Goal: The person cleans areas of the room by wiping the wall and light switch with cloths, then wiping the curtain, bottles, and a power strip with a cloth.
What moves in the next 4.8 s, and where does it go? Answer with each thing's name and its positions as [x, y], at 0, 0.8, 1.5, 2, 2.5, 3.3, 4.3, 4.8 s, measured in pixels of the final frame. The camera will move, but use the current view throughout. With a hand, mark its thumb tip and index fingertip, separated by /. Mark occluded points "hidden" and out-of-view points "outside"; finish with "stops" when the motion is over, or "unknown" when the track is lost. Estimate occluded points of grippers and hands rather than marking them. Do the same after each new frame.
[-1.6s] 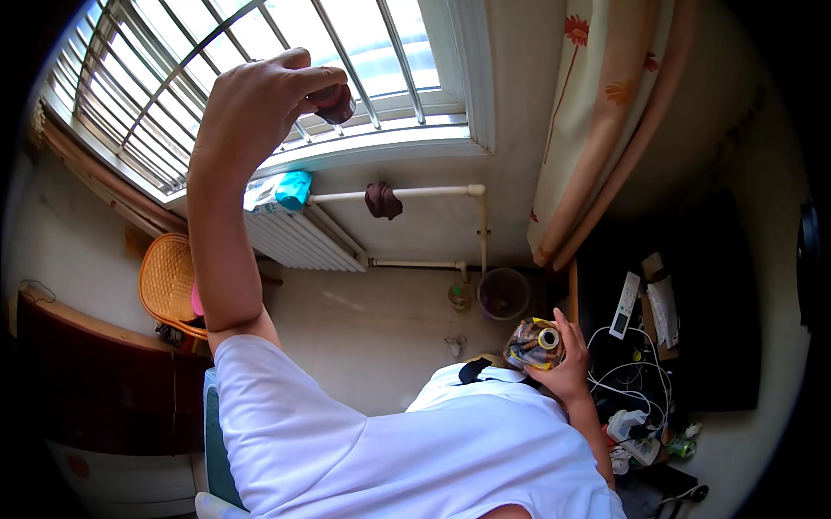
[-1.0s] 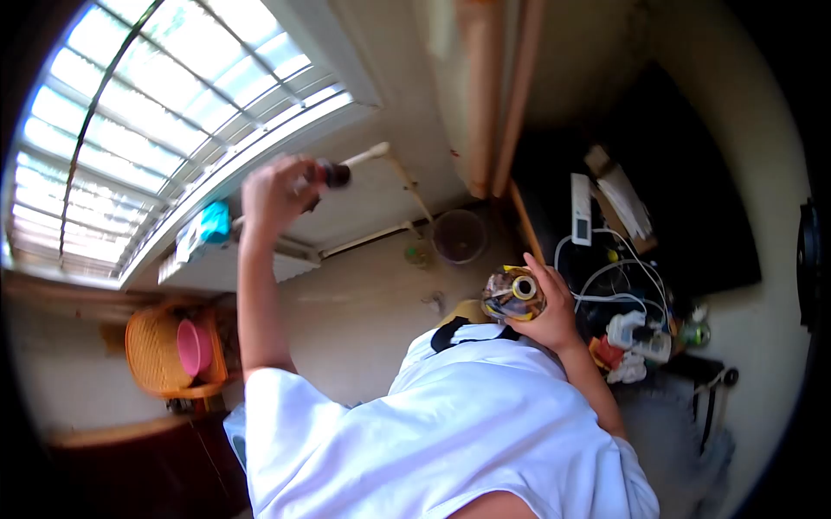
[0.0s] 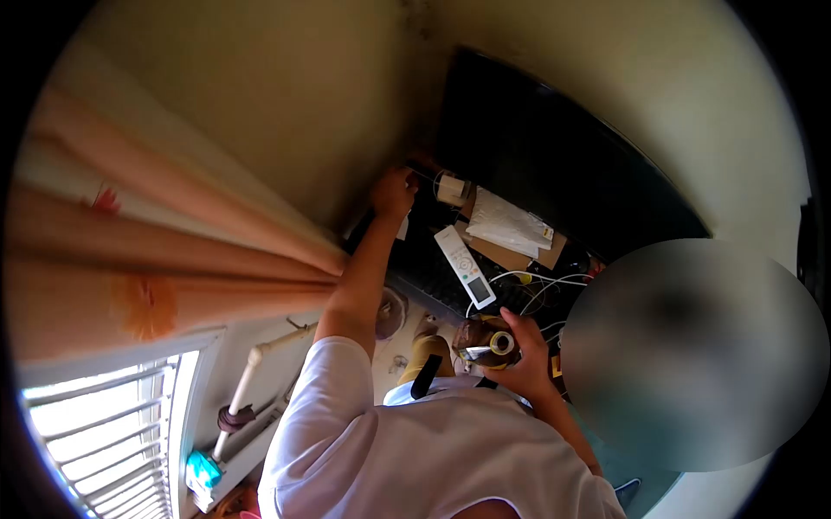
small dark bottle with red cap: [399, 264] [420, 187] stops
clear plastic bottle with yellow label: [487, 343] [480, 322] [461, 303] [466, 305] [462, 280] [391, 149] [382, 168] [387, 170]
white wiping cloth: [403, 226] [418, 168] [412, 140] [427, 131] [393, 192] hidden [370, 217] [366, 267]
left hand: [415, 190]/[411, 171] [422, 164]/[424, 153] [415, 139]/[414, 132] [428, 138]/[430, 128] [387, 193]/[390, 190] [386, 205]/[392, 203] [359, 222]/[372, 210] [360, 273]/[354, 252]
right hand: [485, 362]/[504, 309] [477, 339]/[498, 289] [457, 319]/[475, 271] [464, 320]/[480, 274] [459, 299]/[479, 249] [381, 165]/[408, 122] [378, 183]/[392, 148] [387, 186]/[419, 143]

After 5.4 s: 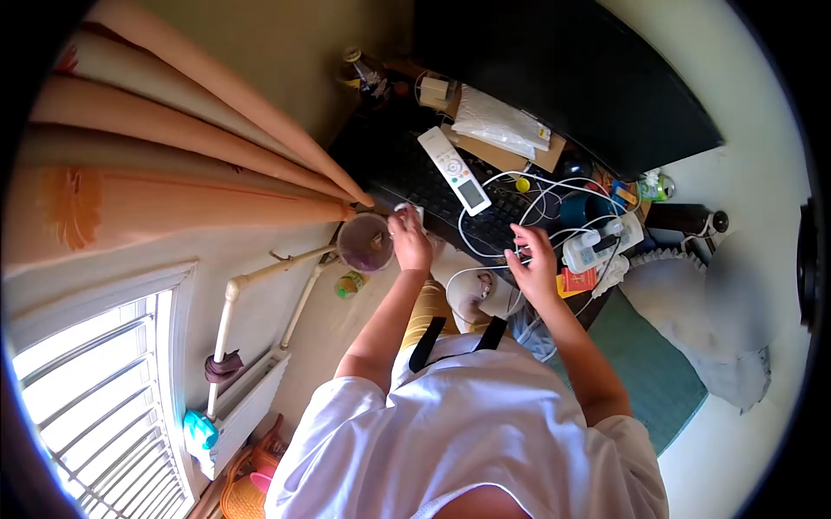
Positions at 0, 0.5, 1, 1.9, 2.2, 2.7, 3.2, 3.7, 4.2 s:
white wiping cloth: [410, 211] [432, 194] [428, 193] [390, 226] [388, 242] [426, 235] [450, 219] [613, 316] [652, 286]
white remote control: [453, 170] [449, 165] [474, 208] [451, 209] [400, 154] [405, 169] stops
left hand: [412, 229]/[411, 204] [419, 200]/[433, 185] [414, 204]/[431, 189] [382, 228]/[389, 207] [383, 251]/[389, 228] [419, 238]/[431, 217] [450, 216]/[447, 194] [599, 324]/[612, 313] [568, 281]/[568, 246]
right hand: [509, 252]/[514, 226] [461, 208]/[477, 171] [486, 252]/[503, 217] [471, 254]/[485, 209] [429, 184]/[428, 149] [478, 238]/[484, 215] [612, 317]/[615, 310] [623, 326]/[623, 303] [654, 288]/[666, 276]

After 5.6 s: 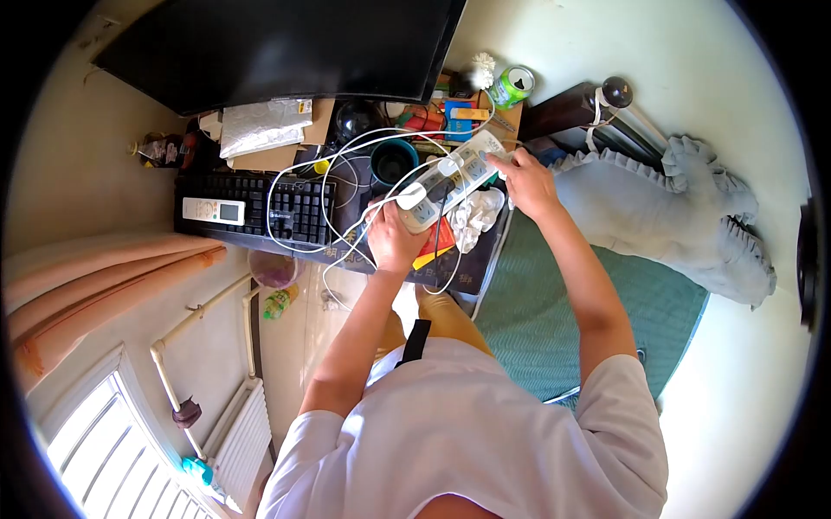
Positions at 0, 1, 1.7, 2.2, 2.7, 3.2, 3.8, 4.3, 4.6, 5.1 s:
white wiping cloth: [509, 175] [475, 141] [468, 136] [478, 164] [510, 152] [494, 132] [523, 153] [514, 220] [500, 232] [498, 232]
white power strip with plugged-in chargers: [451, 180] [443, 182] [445, 182] [448, 180] [453, 179] [452, 176] [453, 175] [463, 187] [467, 193] [470, 211]
left hand: [426, 228]/[396, 199] [426, 222]/[391, 191] [424, 225]/[391, 190] [424, 221]/[390, 190] [423, 221]/[391, 189] [427, 221]/[398, 193] [422, 218]/[393, 190] [448, 233]/[412, 199] [454, 237]/[415, 204] [470, 254]/[426, 225]
right hand: [510, 179]/[487, 159] [472, 157]/[472, 150] [477, 146]/[466, 139] [480, 171]/[473, 159] [511, 162]/[510, 151] [497, 134]/[498, 128] [527, 153]/[523, 140] [523, 212]/[512, 206] [506, 226]/[498, 215] [503, 230]/[491, 211]

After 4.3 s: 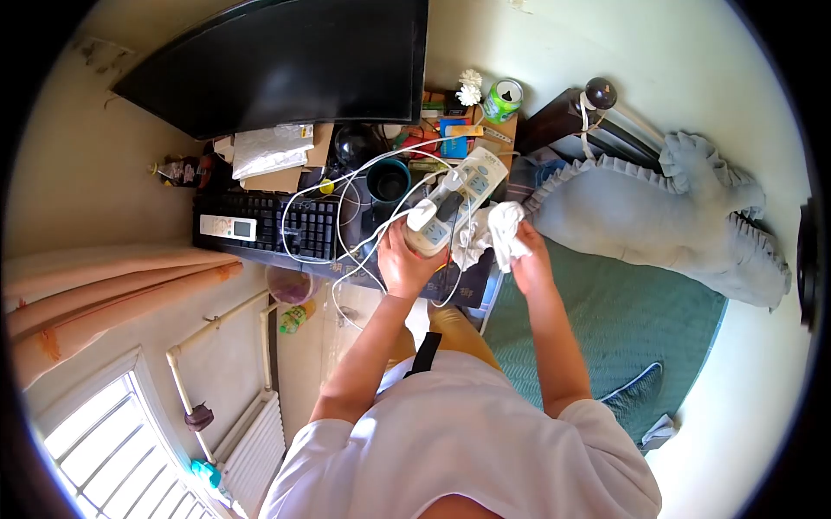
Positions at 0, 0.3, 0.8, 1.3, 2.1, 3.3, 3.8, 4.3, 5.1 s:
white wiping cloth: [506, 231] [498, 245] [489, 244] [501, 249] [553, 365] [582, 367] [589, 351] [577, 361] [641, 368]
white power strip with plugged-in chargers: [454, 201] [458, 206] [459, 224] [474, 226] [528, 315] [537, 381] [552, 355] stops
left hand: [441, 246]/[404, 215] [448, 250]/[407, 219] [461, 266]/[415, 238] [478, 285]/[438, 246] [431, 360]/[435, 351] [537, 406]/[554, 365] [546, 384]/[566, 337] [553, 386]/[573, 356] [526, 392]/[566, 341]
right hand: [515, 223]/[504, 217] [503, 239]/[496, 228] [494, 241]/[483, 223] [498, 244]/[496, 226] [558, 351]/[558, 330] [579, 377]/[582, 370] [590, 364]/[589, 363] [581, 372]/[576, 373] [644, 368]/[649, 357]

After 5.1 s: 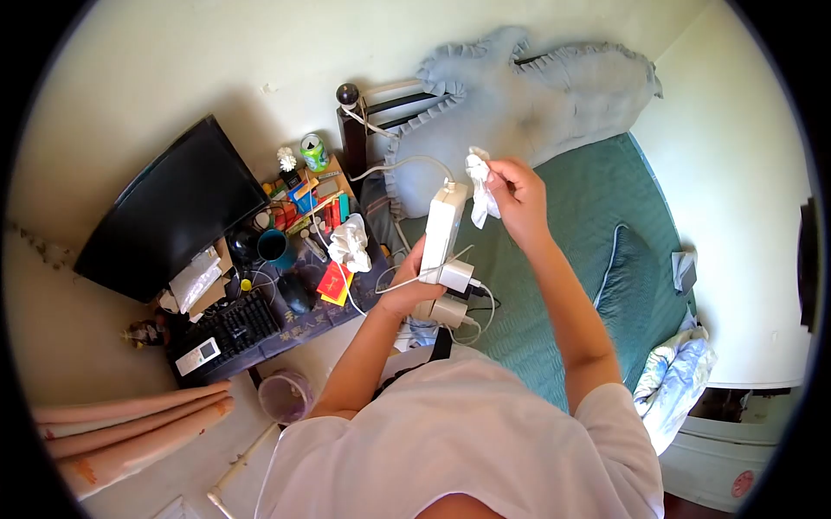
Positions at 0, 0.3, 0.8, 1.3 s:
white wiping cloth: [480, 184] [472, 190] [441, 189] [453, 132]
right hand: [479, 181]/[477, 173] [467, 191]/[465, 190] [445, 193]/[444, 192] [446, 136]/[441, 125]

